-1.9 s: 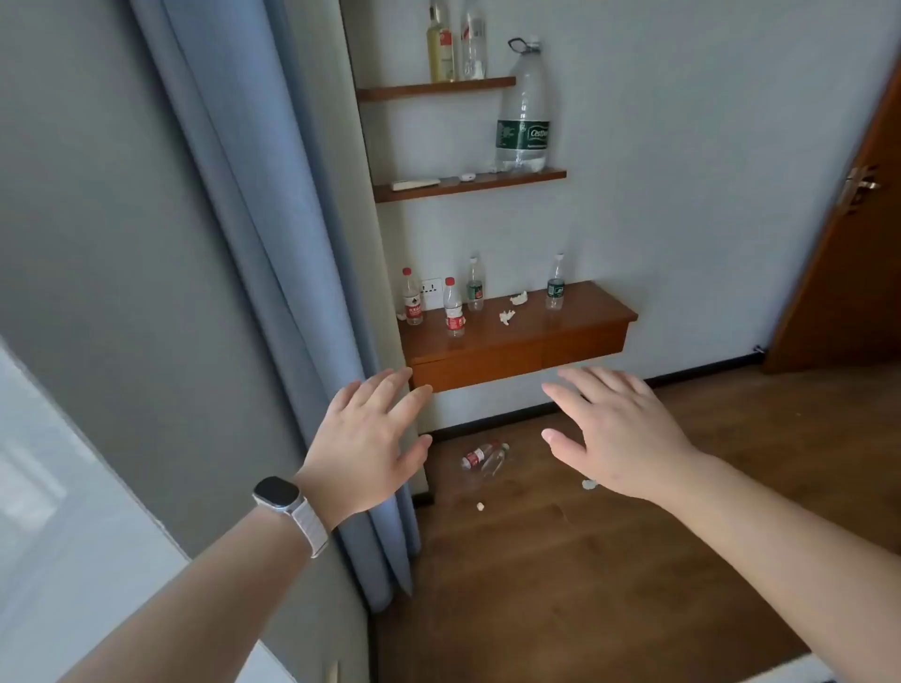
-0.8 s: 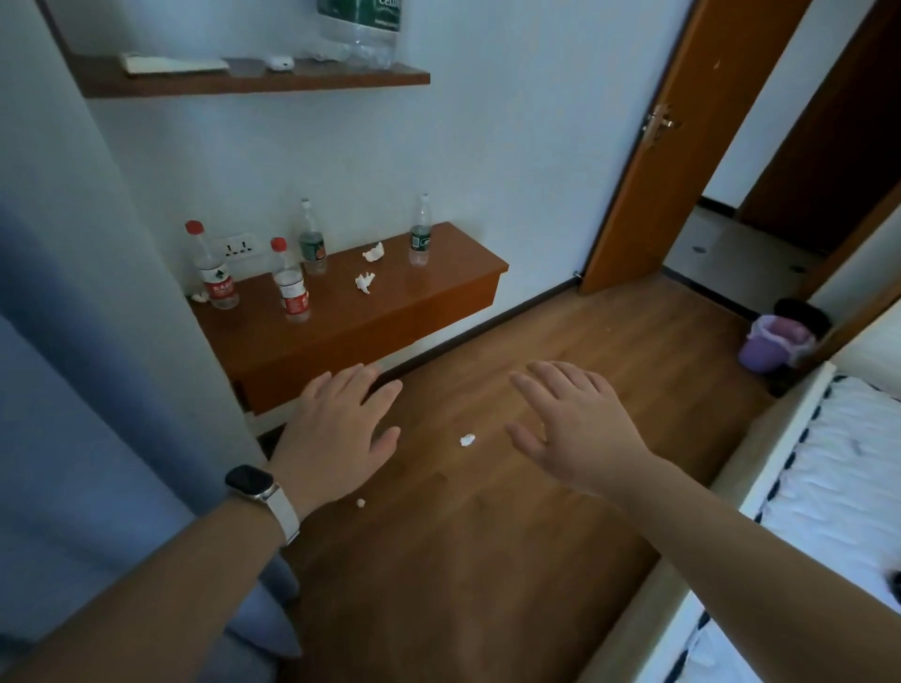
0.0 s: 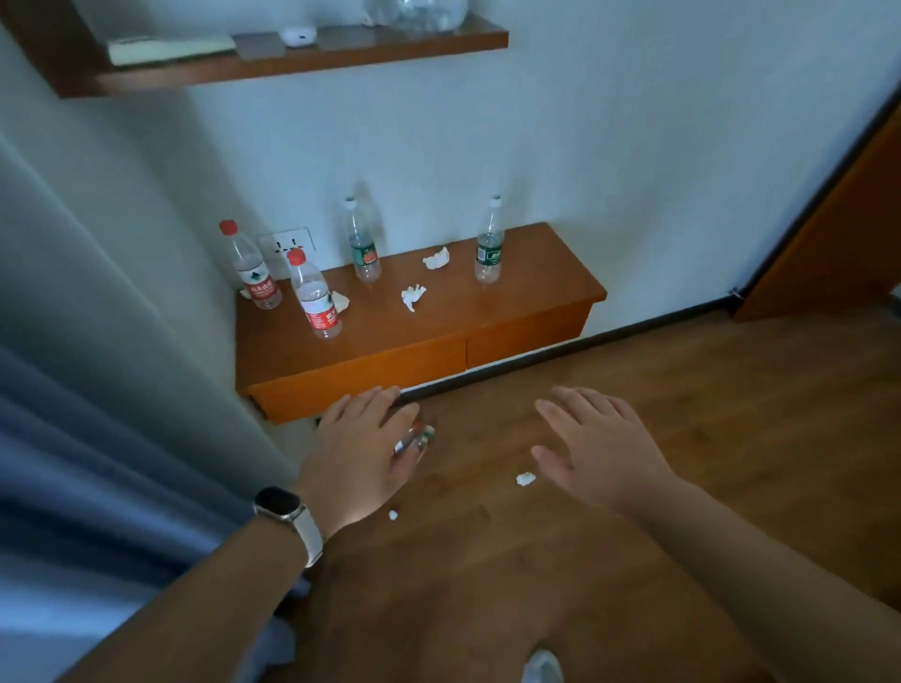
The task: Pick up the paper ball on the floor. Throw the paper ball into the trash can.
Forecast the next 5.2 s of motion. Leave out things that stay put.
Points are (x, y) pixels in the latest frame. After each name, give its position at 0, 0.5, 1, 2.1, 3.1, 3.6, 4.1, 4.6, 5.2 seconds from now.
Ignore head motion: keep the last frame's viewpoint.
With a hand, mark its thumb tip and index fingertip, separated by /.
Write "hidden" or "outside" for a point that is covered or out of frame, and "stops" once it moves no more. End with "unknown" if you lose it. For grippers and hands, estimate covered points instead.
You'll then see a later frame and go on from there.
small round white paper ball: (393, 515) (393, 515) (393, 515) (393, 515) (459, 460) (490, 386) (524, 298) (604, 275) outside
large crumpled white paper ball: (525, 479) (525, 479) (525, 479) (525, 479) (511, 463) (554, 392) (595, 315) (692, 309) outside
left hand: (414, 449)/(411, 409) (423, 422)/(419, 395) (421, 443)/(419, 432) (400, 529)/(394, 514) (461, 465)/(459, 461) (491, 399)/(492, 390) (528, 311)/(527, 303) (606, 294)/(607, 280) outside
right hand: (530, 445)/(533, 396) (527, 404)/(530, 384) (502, 434)/(503, 419) (521, 491)/(520, 476) (509, 465)/(513, 464) (553, 392)/(565, 397) (592, 313)/(596, 313) (689, 304)/(692, 302) outside

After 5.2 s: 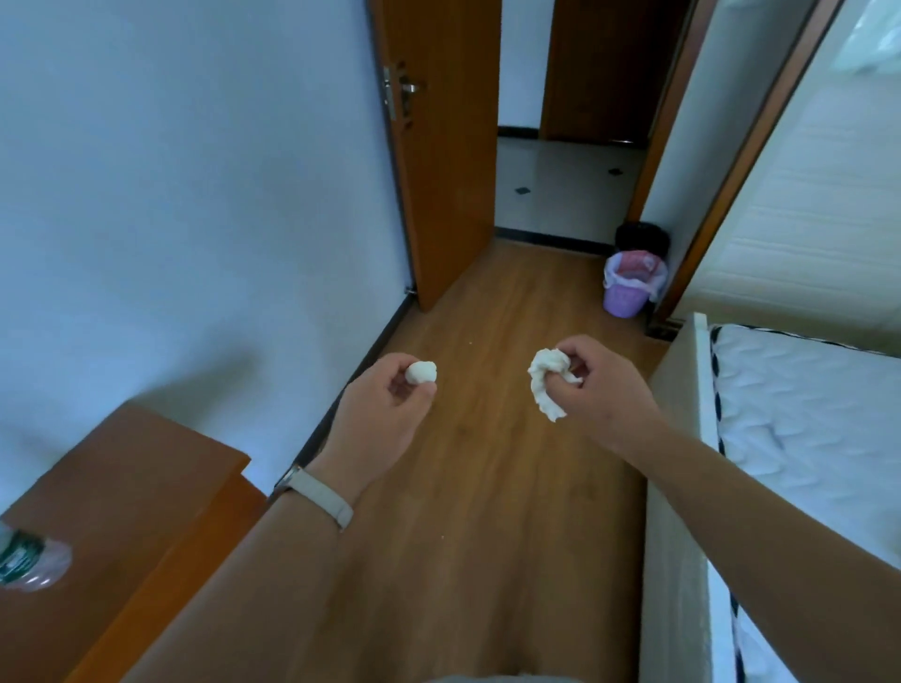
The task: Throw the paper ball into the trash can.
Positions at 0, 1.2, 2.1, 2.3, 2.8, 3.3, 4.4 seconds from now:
small round white paper ball: (421, 372) (462, 175) (556, 120) (566, 121) (573, 100) (591, 104) (659, 156)
large crumpled white paper ball: (549, 376) (531, 184) (607, 143) (613, 144) (603, 113) (617, 122) (659, 174)
left hand: (434, 384)/(428, 372) (465, 182)/(467, 176) (558, 127)/(560, 123) (567, 127)/(569, 123) (572, 101)/(574, 101) (590, 104)/(592, 104) (657, 154)/(657, 155)
right hand: (551, 370)/(549, 366) (528, 178)/(533, 175) (606, 139)/(610, 137) (613, 140)/(616, 140) (601, 110)/(606, 108) (617, 121)/(620, 119) (659, 173)/(662, 176)

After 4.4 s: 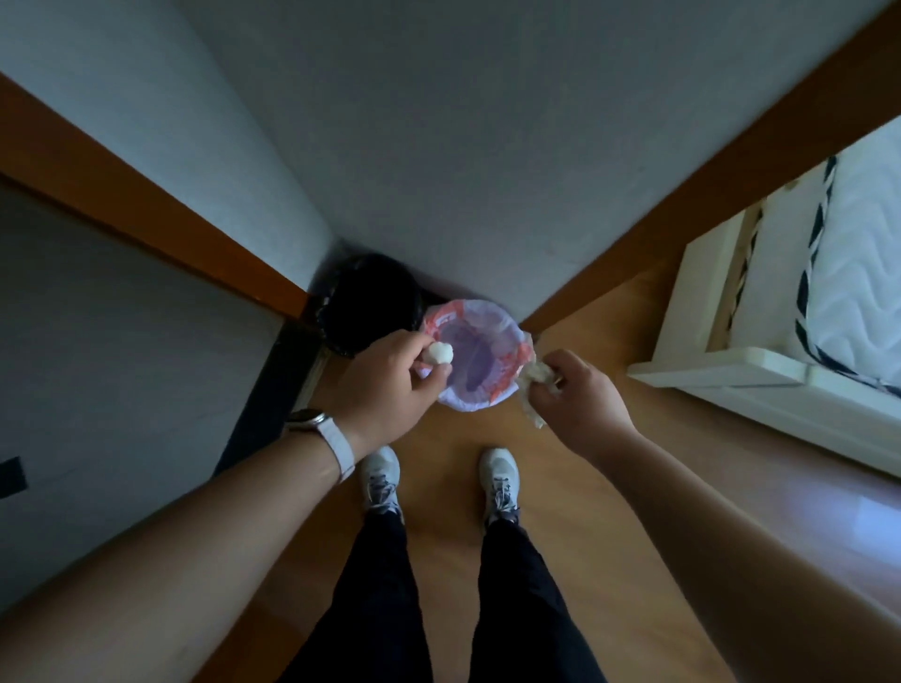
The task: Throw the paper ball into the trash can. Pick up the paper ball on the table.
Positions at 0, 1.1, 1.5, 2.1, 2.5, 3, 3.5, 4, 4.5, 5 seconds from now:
small round white paper ball: (438, 353) (466, 350) hidden hidden hidden hidden hidden hidden hidden hidden
large crumpled white paper ball: (535, 383) (476, 376) (476, 376) hidden hidden hidden hidden hidden hidden hidden
left hand: (444, 365)/(432, 358) (452, 376)/(445, 362) (485, 390)/(485, 363) (610, 566)/(624, 480) outside unknown
right hand: (533, 384)/(538, 375) (493, 389)/(504, 381) (535, 410)/(554, 390) (727, 655)/(778, 574) outside unknown

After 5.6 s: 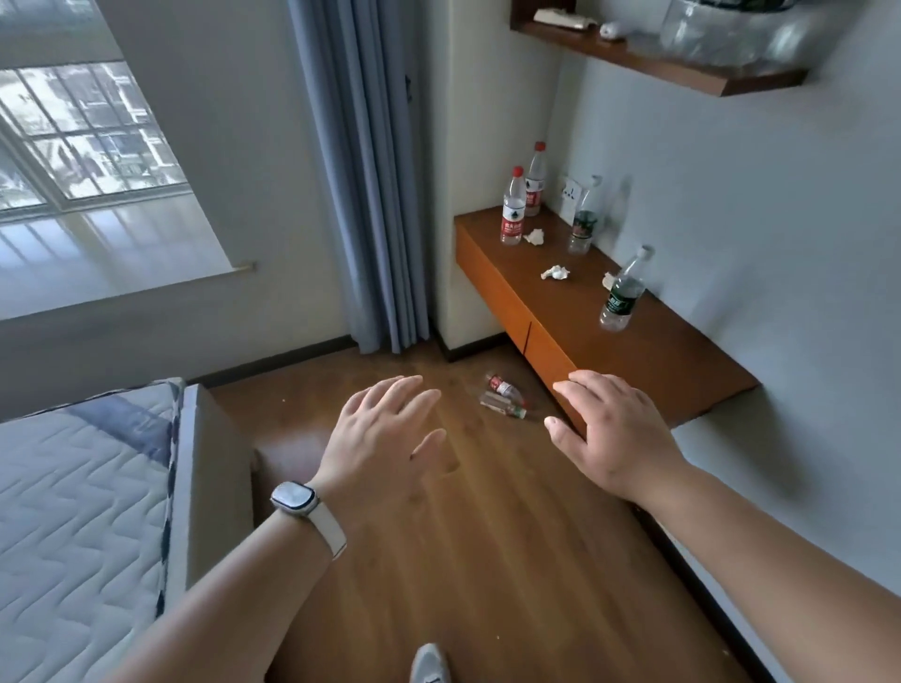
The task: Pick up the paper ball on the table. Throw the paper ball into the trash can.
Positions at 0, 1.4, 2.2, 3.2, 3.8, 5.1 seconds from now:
twisted white paper ball: (556, 273) (556, 273) (556, 273) (551, 270) (549, 245) (648, 324)
flattish white paper ball: (608, 280) (608, 280) (608, 280) (620, 279) (584, 259) (679, 382)
left hand: (436, 433)/(429, 398) (556, 250)/(558, 242) (540, 259)/(552, 255) (548, 270)/(555, 269) (546, 246)/(553, 245) (638, 329)/(658, 329)
right hand: (556, 418)/(562, 395) (582, 261)/(589, 261) (573, 252)/(590, 255) (606, 289)/(622, 284) (574, 265)/(578, 263) (656, 382)/(675, 378)

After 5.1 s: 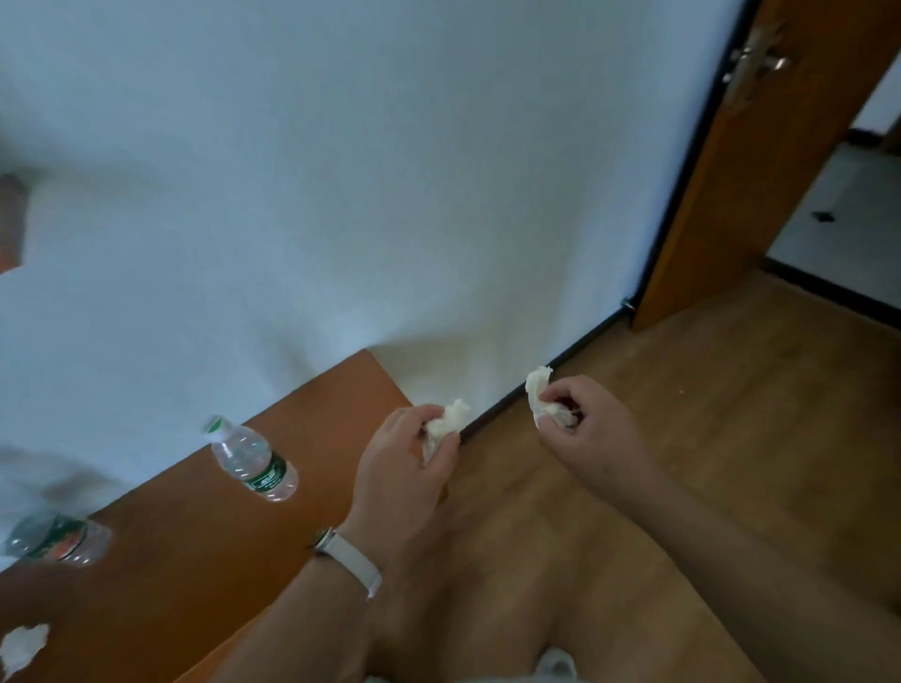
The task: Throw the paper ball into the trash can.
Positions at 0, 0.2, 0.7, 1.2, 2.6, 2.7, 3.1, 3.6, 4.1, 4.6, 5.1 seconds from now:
twisted white paper ball: (445, 424) (558, 397) (724, 330) (743, 249) outside outside outside outside outside outside outside
flattish white paper ball: (545, 396) (680, 393) (879, 387) (880, 289) outside outside outside outside outside outside outside
left hand: (455, 437)/(449, 414) (572, 409)/(571, 388) (741, 332)/(740, 315) (752, 235)/(755, 226) outside outside outside outside outside outside outside
right hand: (538, 419)/(538, 400) (682, 414)/(685, 399) (877, 392)/(885, 375) (856, 274)/(872, 259) outside outside outside outside outside outside outside

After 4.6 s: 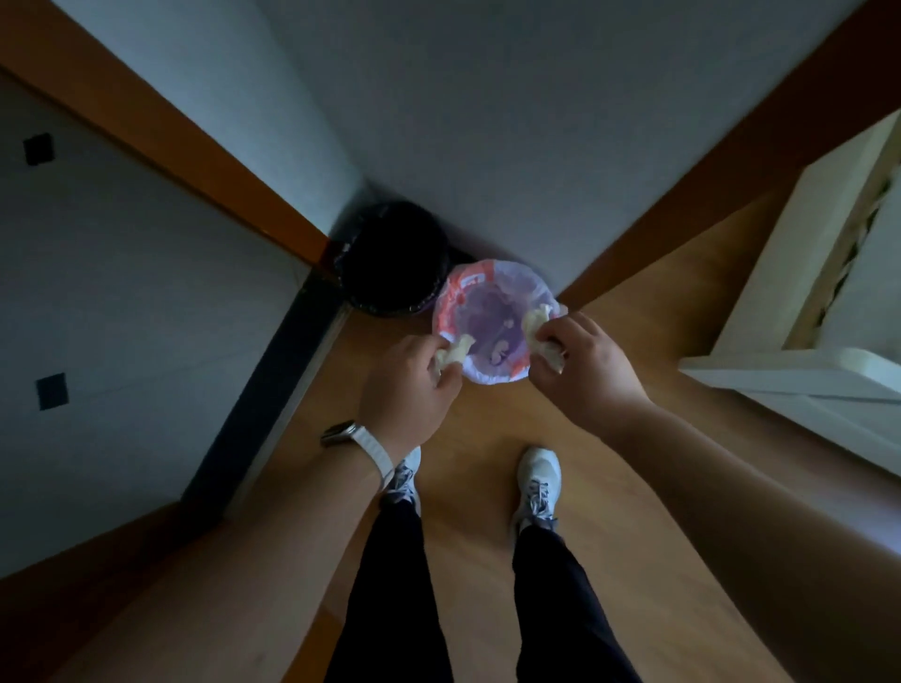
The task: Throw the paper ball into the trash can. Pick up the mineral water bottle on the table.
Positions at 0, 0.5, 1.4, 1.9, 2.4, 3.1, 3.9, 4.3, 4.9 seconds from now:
twisted white paper ball: (453, 353) (458, 337) (481, 337) (481, 337) (481, 337) hidden hidden hidden hidden
flattish white paper ball: (539, 334) (520, 339) (501, 330) (501, 330) (501, 330) hidden hidden hidden hidden
left hand: (457, 364)/(450, 349) (455, 341)/(450, 333) (465, 316)/(468, 285) (407, 294)/(423, 229) unknown
right hand: (540, 361)/(544, 343) (503, 351)/(509, 343) (523, 341)/(545, 317) (539, 350)/(594, 302) unknown

